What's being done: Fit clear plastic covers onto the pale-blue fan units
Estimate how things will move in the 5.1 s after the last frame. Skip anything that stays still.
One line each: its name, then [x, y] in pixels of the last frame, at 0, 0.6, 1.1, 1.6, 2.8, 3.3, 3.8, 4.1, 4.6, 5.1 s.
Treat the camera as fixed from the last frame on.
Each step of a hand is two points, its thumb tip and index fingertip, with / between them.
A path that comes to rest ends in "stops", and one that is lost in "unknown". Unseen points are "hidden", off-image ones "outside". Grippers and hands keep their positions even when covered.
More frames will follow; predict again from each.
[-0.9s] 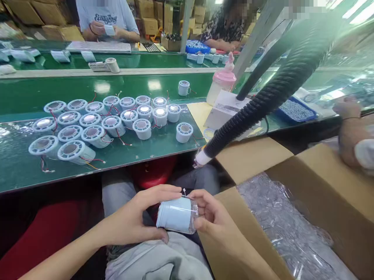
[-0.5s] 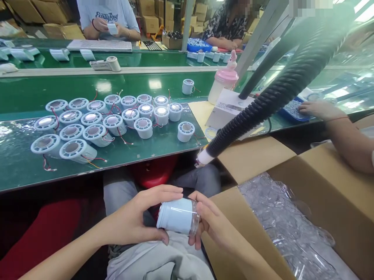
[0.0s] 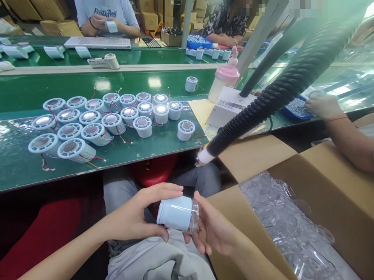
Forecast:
pale-blue fan unit: [175, 213] [177, 202] [200, 171] [194, 183] [167, 67] [164, 74] stops
pale-blue fan unit: [143, 126] [143, 126] [143, 126] [143, 126] [143, 126] [139, 124] [152, 170] [165, 198] [162, 199] [170, 195]
clear plastic cover: [186, 215] [182, 204] [203, 173] [197, 185] [167, 69] [164, 77] stops
clear plastic cover: hidden hidden hidden hidden hidden hidden hidden [185, 188] [189, 194] [184, 198]
left hand: [167, 242]/[182, 195] [174, 219]/[179, 179] [195, 183]/[200, 156] [181, 198]/[192, 171] [172, 70]/[165, 80] [152, 129]/[140, 123] [159, 160]/[159, 160] [175, 198]/[178, 197] [172, 181]/[172, 193] [178, 201]/[178, 188]
right hand: [192, 190]/[179, 226] [190, 213]/[187, 200] [195, 184]/[202, 176] [196, 201]/[192, 177] [261, 184]/[262, 188] unknown

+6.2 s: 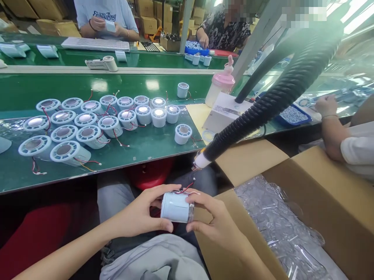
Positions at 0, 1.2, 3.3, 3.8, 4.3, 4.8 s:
pale-blue fan unit: [175, 207] [175, 213] [172, 74] [177, 83] stops
pale-blue fan unit: [183, 134] [183, 134] [183, 134] [181, 133] [169, 196] [170, 198]
clear plastic cover: [184, 208] [185, 214] [173, 75] [177, 85] stops
left hand: [175, 229]/[181, 188] [169, 239]/[181, 194] [176, 76]/[168, 76] [183, 139]/[188, 124] [177, 176]/[178, 185] [178, 217]/[179, 187]
right hand: [185, 226]/[184, 201] [191, 203]/[186, 202] [255, 208]/[261, 216] unknown

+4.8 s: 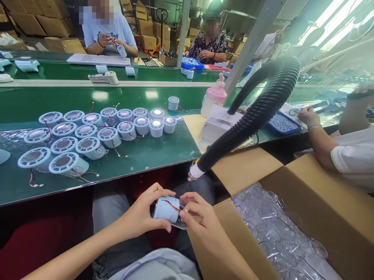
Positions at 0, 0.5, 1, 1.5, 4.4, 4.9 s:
pale-blue fan unit: [167, 209] [171, 212] [171, 218] [171, 223] hidden hidden
pale-blue fan unit: [127, 130] [127, 130] [127, 130] [127, 130] [133, 185] [156, 227]
clear plastic cover: [180, 216] [179, 214] [180, 220] [181, 224] hidden hidden
left hand: [175, 230]/[176, 198] [173, 227]/[176, 197] [170, 242]/[177, 198] [166, 252]/[177, 201] [133, 155]/[142, 173] [169, 217]/[171, 216]
right hand: [180, 212]/[182, 224] [180, 230]/[176, 213] [180, 240]/[182, 212] [182, 240]/[181, 210] unknown

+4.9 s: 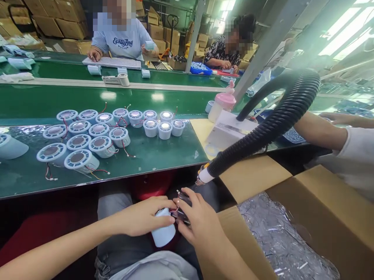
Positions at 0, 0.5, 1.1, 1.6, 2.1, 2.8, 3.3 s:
pale-blue fan unit: [163, 228] [173, 212] [175, 217] [175, 223] stops
clear plastic cover: [183, 208] [183, 216] [184, 220] [184, 225] stops
left hand: [177, 219]/[178, 218] [177, 236]/[180, 202] [174, 234]/[177, 198] [171, 252]/[180, 203] [169, 252]/[179, 204] [167, 257]/[180, 207] [170, 245]/[180, 208]
right hand: [183, 220]/[173, 204] [185, 208]/[191, 224] [186, 236]/[183, 216] [187, 244]/[186, 212] [190, 228]/[187, 211] [190, 205]/[183, 219] [193, 206]/[176, 223]

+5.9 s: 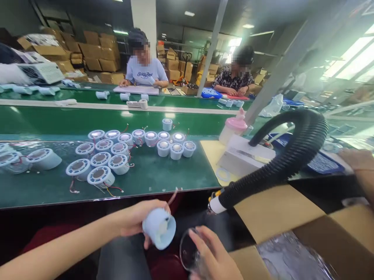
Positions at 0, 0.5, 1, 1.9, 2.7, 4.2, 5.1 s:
pale-blue fan unit: [159, 228] [178, 243] [184, 250] [184, 262] [208, 221] [190, 266] [187, 273]
clear plastic cover: hidden [193, 254] [194, 255] [196, 266] [213, 230] [203, 271] [201, 279]
left hand: [167, 198]/[168, 215] [187, 266]/[188, 232] [185, 275]/[191, 231] outside/[190, 234] [209, 221]/[210, 201] outside/[194, 239] outside/[193, 240]

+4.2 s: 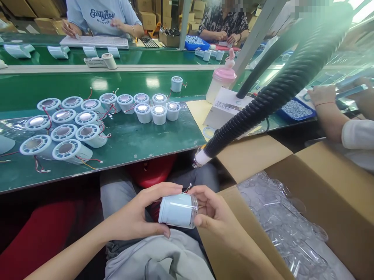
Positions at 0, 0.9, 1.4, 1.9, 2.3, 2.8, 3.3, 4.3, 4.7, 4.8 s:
pale-blue fan unit: [175, 211] [173, 216] [177, 193] [196, 201] [173, 197] [175, 198] [165, 207] [168, 198] [168, 204] [168, 205]
clear plastic cover: [186, 212] [184, 218] [305, 273] hidden hidden hidden hidden hidden hidden hidden
clear plastic cover: hidden hidden hidden hidden hidden [308, 243] [185, 190] [177, 199] [177, 205] [176, 205]
left hand: [168, 237]/[178, 190] [166, 244]/[177, 192] [181, 202]/[179, 181] [204, 192]/[202, 185] [176, 187]/[178, 190] [180, 188]/[181, 189] [174, 201]/[177, 200] [167, 213]/[172, 181] [165, 228]/[173, 185] [164, 229]/[172, 185]
right hand: [193, 220]/[187, 197] [194, 211]/[188, 206] outside outside [283, 238]/[282, 252] [300, 233]/[302, 252] [185, 205]/[177, 197] [179, 212]/[174, 194] [179, 224]/[178, 194] [178, 226]/[177, 194]

